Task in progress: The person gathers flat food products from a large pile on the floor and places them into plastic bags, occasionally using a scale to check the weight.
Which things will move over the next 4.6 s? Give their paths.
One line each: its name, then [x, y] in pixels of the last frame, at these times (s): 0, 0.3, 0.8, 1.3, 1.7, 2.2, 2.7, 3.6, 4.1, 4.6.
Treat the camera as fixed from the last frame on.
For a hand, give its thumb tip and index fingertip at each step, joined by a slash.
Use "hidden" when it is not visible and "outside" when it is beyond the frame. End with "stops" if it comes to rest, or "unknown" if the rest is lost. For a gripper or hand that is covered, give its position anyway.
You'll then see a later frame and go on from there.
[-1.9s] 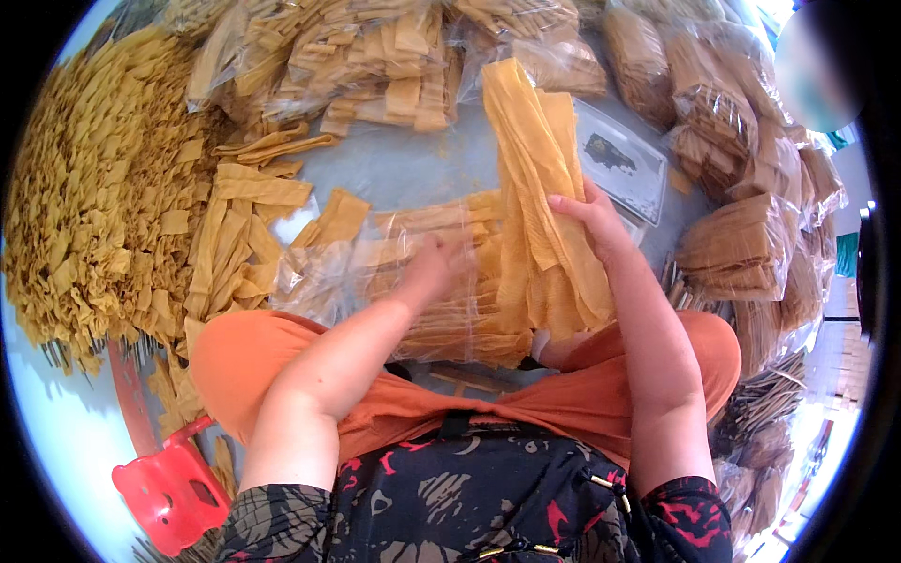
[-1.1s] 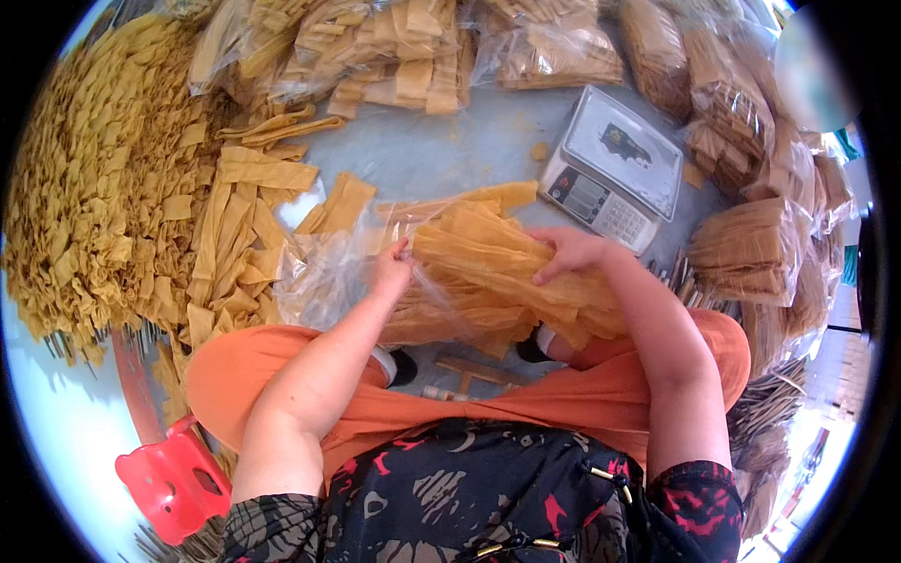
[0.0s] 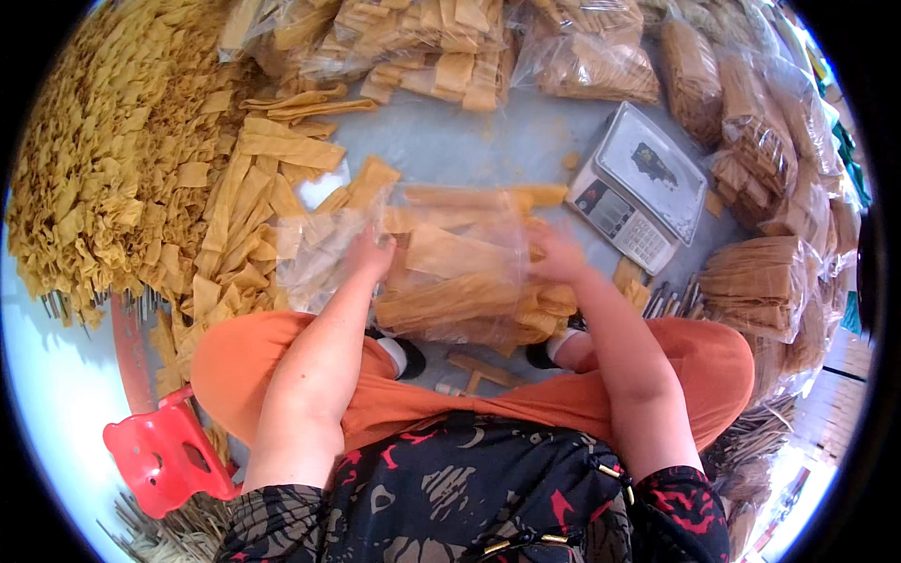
bundle of yellow tofu skin strips: [472, 256] [461, 255] [465, 249] [456, 235] stops
clear plastic bag of tofu skin strips: [429, 265] [435, 262] [445, 264] [441, 258] [449, 255] [439, 259] stops
bundle of folded yellow tofu skin strips: [360, 190] [360, 190] [360, 190] [360, 190] [360, 190] [360, 190] [360, 190] [352, 201] [351, 209] [321, 161]
left hand: [390, 238]/[371, 224] [365, 219]/[356, 222] [395, 219]/[387, 223] [349, 262]/[354, 278] [393, 246]/[391, 250] [295, 161]/[287, 135] [281, 227]/[272, 220] [343, 251]/[339, 230] [339, 244]/[331, 232] [245, 187]/[242, 177]
right hand: [517, 274]/[516, 228] [554, 234]/[565, 229] [544, 230]/[538, 236] [556, 229]/[555, 247] [554, 269]/[559, 263] [491, 265]/[492, 237] [463, 248]/[464, 230] [367, 168]/[371, 160] [374, 180]/[387, 169] [340, 126]/[347, 104]

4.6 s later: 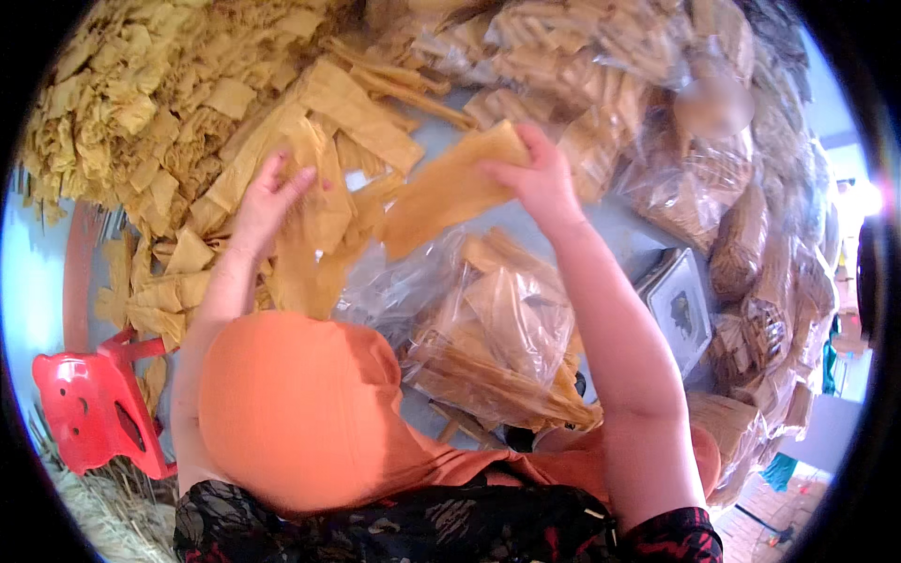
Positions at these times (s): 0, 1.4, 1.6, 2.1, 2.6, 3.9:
bundle of folded yellow tofu skin strips: [436, 197] [676, 268] [665, 269] [644, 280] [649, 329] [696, 282]
left hand: [316, 171]/[310, 148] [683, 200]/[654, 174] [673, 221]/[652, 217] [614, 251]/[647, 157] [651, 256]/[673, 206] [635, 203]/[628, 194]
right hand: [482, 169]/[496, 143] [757, 324]/[756, 307] [747, 315]/[746, 306] [764, 325]/[773, 310] [651, 397]/[702, 371] [780, 321]/[774, 289]

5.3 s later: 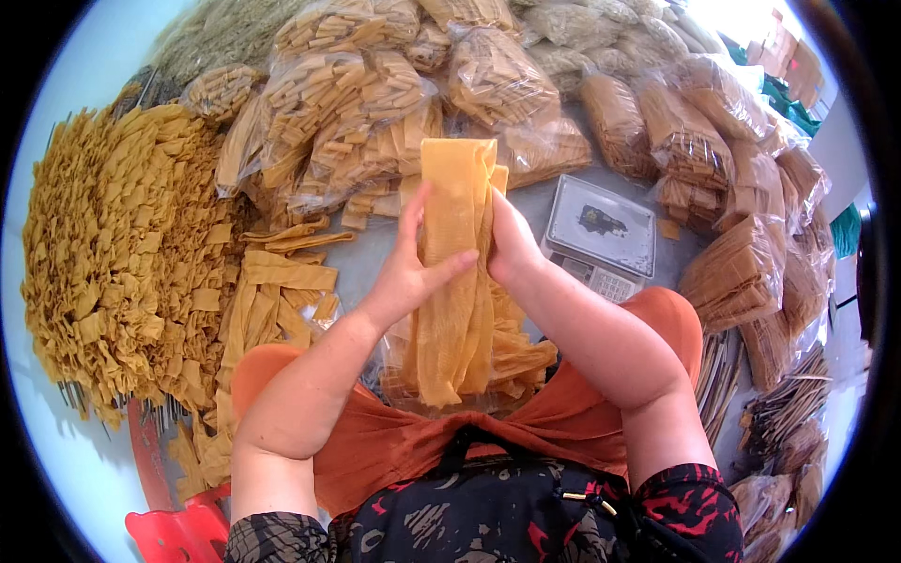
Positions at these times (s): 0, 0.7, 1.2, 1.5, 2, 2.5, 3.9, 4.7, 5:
clear plastic bag of tofu skin strips: [436, 366] [436, 366] [446, 348] [444, 344] [428, 352] [420, 349] [424, 327] [406, 354] [406, 354]
bundle of folded yellow tofu skin strips: [456, 267] [473, 245] [533, 290] [526, 339] [515, 321] [492, 327] [447, 316] [447, 316] hidden
left hand: [469, 254]/[444, 201] [460, 254]/[459, 246] [481, 325]/[474, 306] [441, 315]/[447, 315] [470, 336]/[460, 323] [450, 322]/[446, 310] [362, 307]/[362, 318] [393, 254]/[382, 256] [360, 287]/[386, 298]
right hand: [489, 182]/[460, 184] [495, 275]/[490, 222] [558, 311]/[542, 273] [560, 351]/[533, 323] [554, 326]/[535, 299] [526, 346]/[502, 328] [511, 247]/[528, 247] [522, 250]/[536, 247] [466, 221]/[468, 215]

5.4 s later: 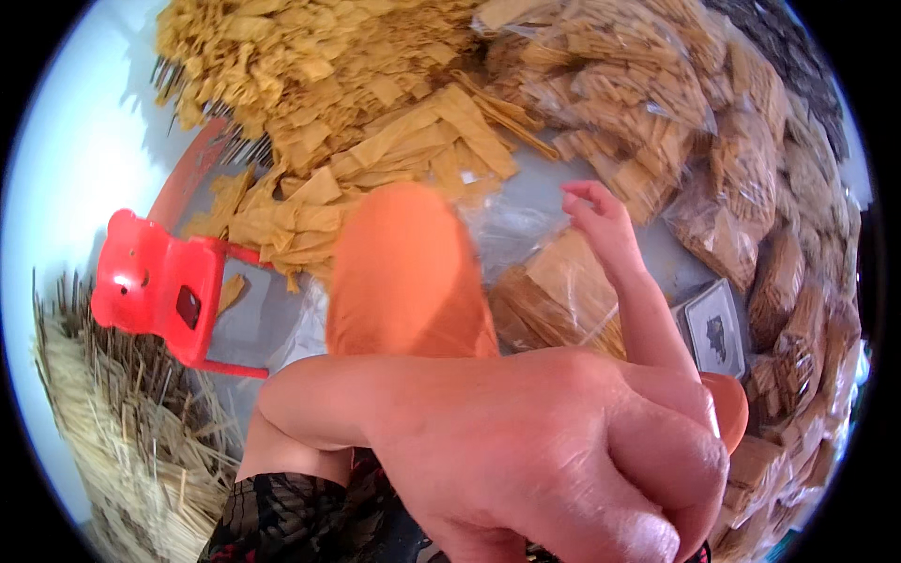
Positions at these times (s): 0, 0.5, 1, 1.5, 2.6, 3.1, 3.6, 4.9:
small bunch of wide yellow tofu skin strips: hidden [361, 247] [404, 246] [420, 224] [478, 77] [719, 194] [674, 259] [653, 208]
left hand: outside [308, 257]/[317, 256] [401, 253]/[392, 254] [430, 236]/[428, 241] [507, 74]/[510, 80] [625, 258]/[635, 232] [646, 296]/[652, 288] [648, 201]/[662, 227]
right hand: [569, 200]/[567, 189] [401, 131]/[397, 118] [417, 133]/[415, 126] [430, 129]/[428, 122] [593, 79]/[592, 58] [785, 145]/[775, 119] [711, 223]/[690, 209] [676, 266]/[686, 217]

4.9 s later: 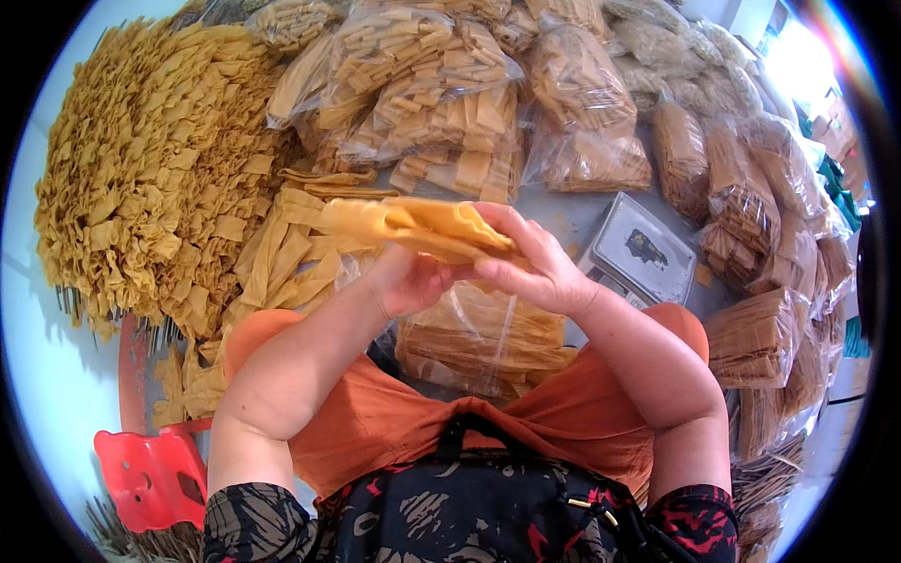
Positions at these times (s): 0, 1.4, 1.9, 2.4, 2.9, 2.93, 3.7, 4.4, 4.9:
small bunch of wide yellow tofu skin strips: [429, 232] [514, 240] [415, 169] [410, 158] [413, 161] [414, 161] [425, 170] [417, 174] [407, 166]
left hand: [440, 217]/[475, 226] [490, 222]/[495, 210] [415, 161]/[429, 157] [425, 166]/[426, 150] [432, 173]/[429, 155] [431, 173]/[430, 156] [442, 182]/[442, 172] [418, 176]/[430, 171] [422, 168]/[429, 159]
right hand: [483, 271]/[472, 213] [537, 179]/[517, 176] [495, 235]/[505, 218] [478, 250]/[486, 229] [479, 250]/[486, 232] [479, 251]/[485, 232] [481, 258]/[497, 241] [481, 245]/[493, 234] [478, 224]/[485, 229]

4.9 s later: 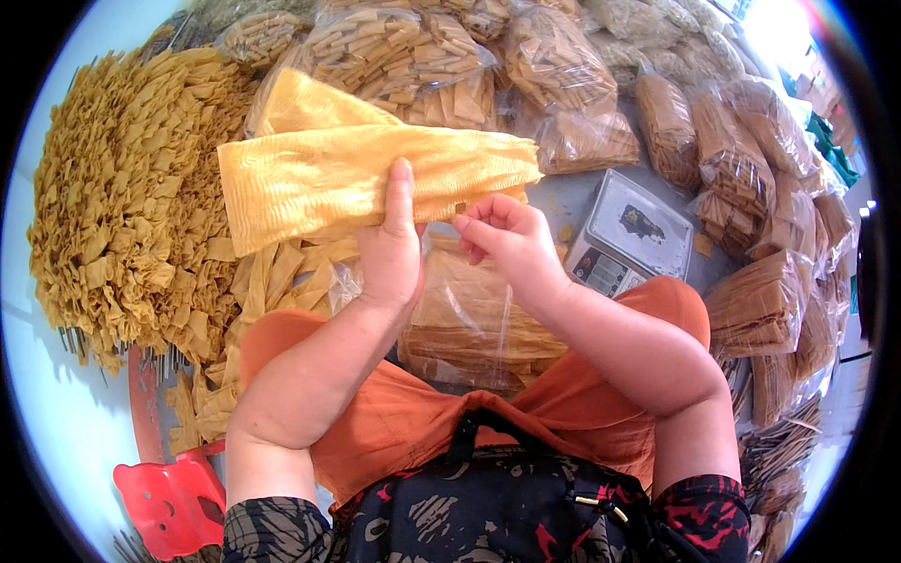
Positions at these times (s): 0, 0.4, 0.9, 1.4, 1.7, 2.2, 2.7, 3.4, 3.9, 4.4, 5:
small bunch of wide yellow tofu skin strips: [380, 169] [381, 172] [425, 204] [450, 217] [460, 224] [466, 222] [469, 228] [449, 241] [451, 243] [477, 248] [474, 254]
left hand: [394, 169]/[403, 159] [369, 159]/[381, 159] [418, 188]/[425, 177] [453, 235]/[465, 196] [449, 244]/[466, 204] [433, 230]/[456, 197] [406, 176]/[438, 175] [414, 212]/[454, 212] [419, 207]/[456, 203] [414, 176]/[451, 180] [425, 193]/[445, 193]
right hand: [459, 220]/[467, 224] [526, 166]/[529, 179] [553, 141]/[549, 140] [514, 166]/[510, 180] [529, 151]/[514, 151] [509, 173]/[488, 168] [519, 167]/[498, 160] [518, 171]/[500, 164] [514, 178]/[498, 176] [502, 192]/[488, 190] [496, 205]/[479, 198]

